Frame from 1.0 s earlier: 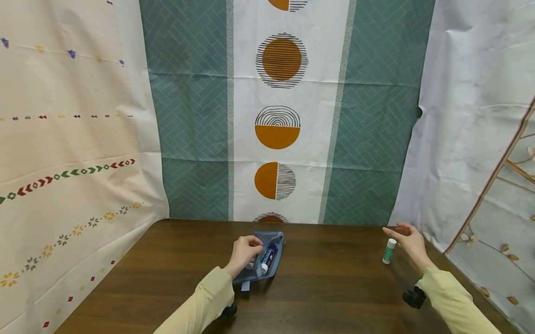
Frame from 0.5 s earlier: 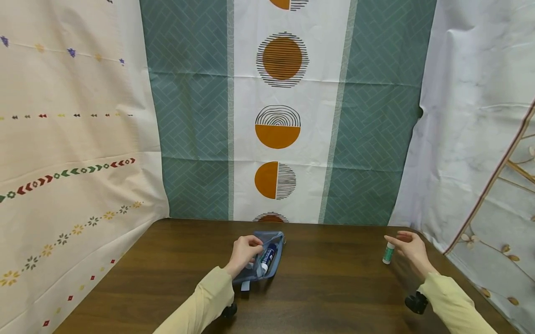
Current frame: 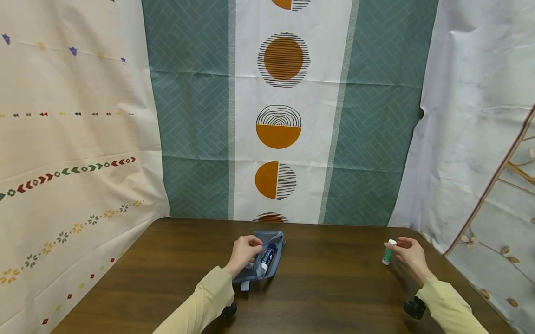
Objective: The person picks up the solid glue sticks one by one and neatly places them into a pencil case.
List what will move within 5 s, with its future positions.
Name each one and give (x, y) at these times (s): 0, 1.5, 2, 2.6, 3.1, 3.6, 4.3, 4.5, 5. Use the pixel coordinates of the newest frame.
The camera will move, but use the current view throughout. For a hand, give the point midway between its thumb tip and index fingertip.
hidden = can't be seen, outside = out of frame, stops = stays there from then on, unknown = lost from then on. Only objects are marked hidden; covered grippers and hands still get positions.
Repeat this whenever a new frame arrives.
green and white glue stick: (389, 251) (388, 252) (385, 250) (375, 247) (374, 247) (370, 246) (362, 243) (360, 243) (356, 243)
right hand: (392, 241) (388, 248) (385, 245) (376, 242) (374, 243) (369, 242) (360, 239) (358, 238) (354, 238)

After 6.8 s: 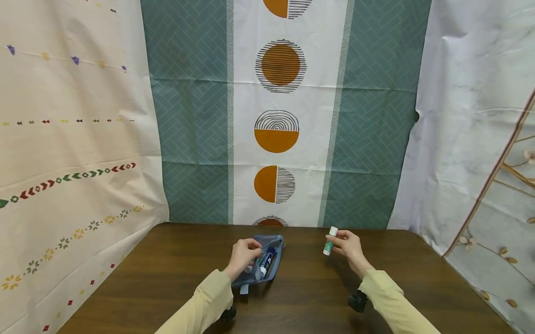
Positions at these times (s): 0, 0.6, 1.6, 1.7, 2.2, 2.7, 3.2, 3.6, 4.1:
green and white glue stick: (330, 241) (320, 241) (311, 244) (310, 243) (306, 243) (303, 244) (299, 245) (294, 246) (288, 248)
right hand: (329, 236) (318, 235) (309, 237) (308, 237) (304, 237) (300, 238) (296, 238) (291, 240) (285, 242)

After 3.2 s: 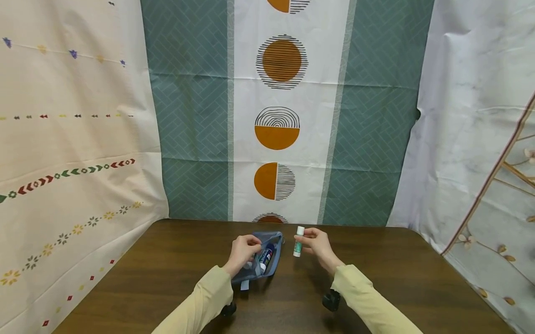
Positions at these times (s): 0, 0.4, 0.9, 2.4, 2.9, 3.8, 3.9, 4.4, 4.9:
green and white glue stick: (298, 242) (294, 243) (288, 246) (276, 254) (274, 257) (275, 257) (274, 258) (269, 260) (269, 260)
right hand: (296, 236) (291, 237) (285, 239) (273, 249) (271, 252) (271, 253) (271, 253) (270, 256) (269, 258)

